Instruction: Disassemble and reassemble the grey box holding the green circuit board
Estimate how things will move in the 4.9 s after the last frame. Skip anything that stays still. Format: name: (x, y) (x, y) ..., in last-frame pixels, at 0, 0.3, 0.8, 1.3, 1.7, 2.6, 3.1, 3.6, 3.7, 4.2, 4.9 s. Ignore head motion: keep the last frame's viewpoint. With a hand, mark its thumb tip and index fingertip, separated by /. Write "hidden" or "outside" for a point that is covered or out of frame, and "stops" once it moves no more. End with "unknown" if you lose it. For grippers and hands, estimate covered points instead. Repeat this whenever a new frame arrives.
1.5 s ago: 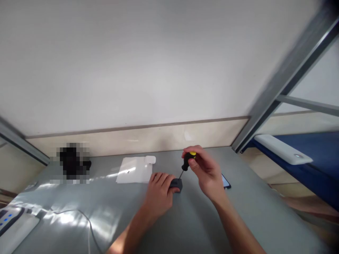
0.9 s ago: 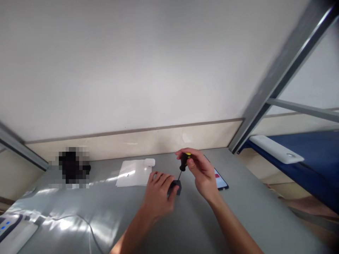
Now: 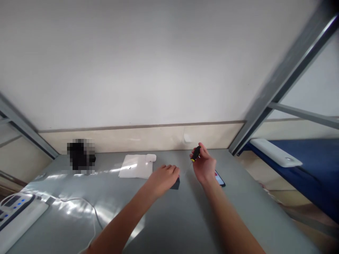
black and yellow screwdriver: (195, 155) (195, 156) (192, 155) (186, 155) (195, 155) (190, 155) (190, 155) (185, 155) (186, 155) (186, 161) (187, 159)
grey box base with green circuit board: (174, 183) (168, 182) (168, 182) (169, 185) (174, 183) (171, 175) (171, 176) (170, 176) (171, 176) (173, 183) (176, 182)
grey vented box cover: (174, 183) (168, 181) (168, 181) (169, 183) (175, 181) (171, 174) (171, 175) (170, 175) (171, 175) (173, 181) (176, 181)
left hand: (177, 174)/(176, 178) (137, 162)/(138, 166) (134, 167)/(136, 166) (158, 177)/(162, 174) (169, 171)/(168, 162) (162, 177)/(168, 171) (162, 177)/(167, 172) (163, 177)/(168, 170) (163, 176)/(168, 170) (179, 183)/(177, 176) (173, 181)/(180, 180)
right hand: (200, 147)/(200, 144) (199, 148)/(198, 145) (195, 146)/(194, 143) (193, 147)/(195, 146) (202, 146)/(206, 147) (197, 150)/(197, 147) (195, 150)/(194, 147) (193, 151)/(188, 148) (191, 151)/(187, 148) (188, 153)/(186, 150) (193, 153)/(189, 153)

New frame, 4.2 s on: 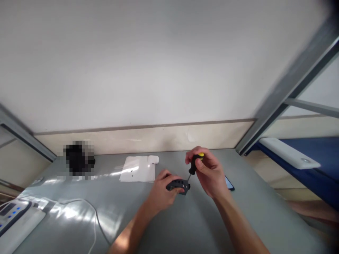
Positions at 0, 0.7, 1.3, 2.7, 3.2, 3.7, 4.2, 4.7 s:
left hand: (184, 187)/(182, 180) (178, 185)/(185, 184) (176, 181)/(182, 180) (175, 182)/(183, 180) (174, 182)/(183, 179) (174, 183)/(183, 179) (174, 182)/(183, 179) (180, 183)/(184, 179)
right hand: (196, 157)/(193, 153) (202, 157)/(196, 157) (192, 159)/(189, 152) (193, 160)/(193, 154) (193, 158)/(197, 155) (191, 158)/(193, 152) (188, 162)/(190, 156) (188, 163)/(188, 153)

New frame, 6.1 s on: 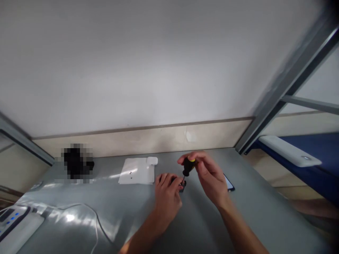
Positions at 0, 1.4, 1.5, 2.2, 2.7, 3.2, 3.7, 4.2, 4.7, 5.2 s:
black and yellow screwdriver: (188, 167) (188, 167) (189, 165) (188, 165) (198, 160) (199, 158) (196, 159) (195, 171) (190, 175) (189, 174)
grey box base with green circuit board: (178, 184) (178, 185) (178, 183) (177, 185) (178, 184) (176, 184) (172, 185) (172, 185) (172, 184) (171, 182)
grey vented box cover: (178, 183) (178, 183) (178, 182) (177, 184) (177, 182) (176, 183) (172, 183) (172, 183) (172, 181) (171, 180)
left hand: (174, 184)/(184, 181) (175, 185)/(183, 181) (175, 185)/(183, 181) (176, 186)/(183, 182) (177, 185)/(183, 186) (172, 179)/(176, 183) (129, 172)/(132, 173) (154, 177)/(155, 170) (165, 186)/(164, 180) (163, 184)/(164, 177)
right hand: (195, 163)/(189, 160) (197, 159)/(188, 158) (195, 161)/(190, 161) (193, 160)/(189, 156) (206, 152)/(202, 146) (206, 150)/(204, 144) (201, 149)/(199, 145) (185, 156)/(183, 157) (179, 179)/(183, 179) (179, 175)/(177, 177)

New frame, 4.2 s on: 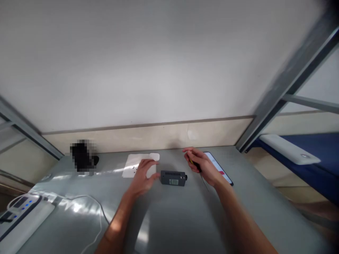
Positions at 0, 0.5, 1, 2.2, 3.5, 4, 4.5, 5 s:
black and yellow screwdriver: (196, 166) (191, 170) (190, 170) (190, 163) (178, 162) (170, 167) (172, 169) (171, 165)
grey box base with green circuit board: (173, 179) (173, 178) (172, 177) (175, 184) (172, 195) stops
grey vented box cover: (173, 176) (173, 176) (172, 174) (174, 163) (169, 159) stops
left hand: (157, 172)/(158, 165) (166, 180)/(166, 175) (165, 178)/(166, 172) (162, 186)/(172, 184) (165, 178)/(174, 177) (167, 173)/(171, 169) stops
right hand: (187, 152)/(184, 153) (180, 173)/(184, 174) (180, 170)/(179, 172) (183, 162)/(182, 162) (173, 160)/(174, 159) (171, 167)/(165, 164) (169, 165)/(164, 166) (169, 164)/(165, 162)

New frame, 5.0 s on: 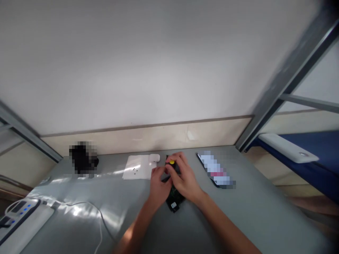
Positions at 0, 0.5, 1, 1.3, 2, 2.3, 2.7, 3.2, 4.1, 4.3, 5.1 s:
black and yellow screwdriver: (172, 166) (174, 165) (174, 164) (175, 164) (173, 163) (180, 161) (178, 162) (176, 162) (181, 159) (187, 156) (173, 173)
left hand: (171, 173)/(172, 173) (170, 172)/(172, 168) (172, 173)/(174, 170) (172, 173)/(174, 171) (170, 172)/(172, 171) (167, 179)/(173, 175) (168, 185)/(175, 180) (171, 180)/(176, 181) (171, 177)/(172, 179) (155, 167)/(157, 169) (164, 174)/(168, 175)
right hand: (170, 165)/(166, 164) (177, 161)/(170, 158) (173, 162)/(171, 156) (173, 163)/(171, 161) (171, 165)/(168, 160) (178, 160)/(177, 156) (176, 162)/(174, 158) (175, 164)/(172, 160) (182, 158)/(182, 153) (187, 153)/(190, 149) (172, 168)/(171, 166)

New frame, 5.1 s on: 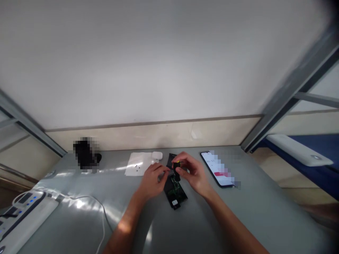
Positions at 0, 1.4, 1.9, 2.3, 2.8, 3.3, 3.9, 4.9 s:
black and yellow screwdriver: (176, 171) (177, 171) (183, 178) (180, 181) (181, 177) (184, 175) (177, 174) (179, 173)
left hand: (166, 171)/(171, 172) (176, 181)/(177, 180) (187, 184)/(178, 184) (185, 191)/(184, 187) (182, 186)/(182, 181) (182, 186)/(181, 178) (181, 185)/(181, 181) (182, 180)/(177, 183)
right hand: (176, 165)/(175, 163) (175, 167)/(175, 164) (180, 181)/(180, 173) (182, 181)/(176, 183) (182, 174)/(178, 178) (179, 175)/(177, 178) (179, 172)/(172, 171) (176, 174)/(176, 172)

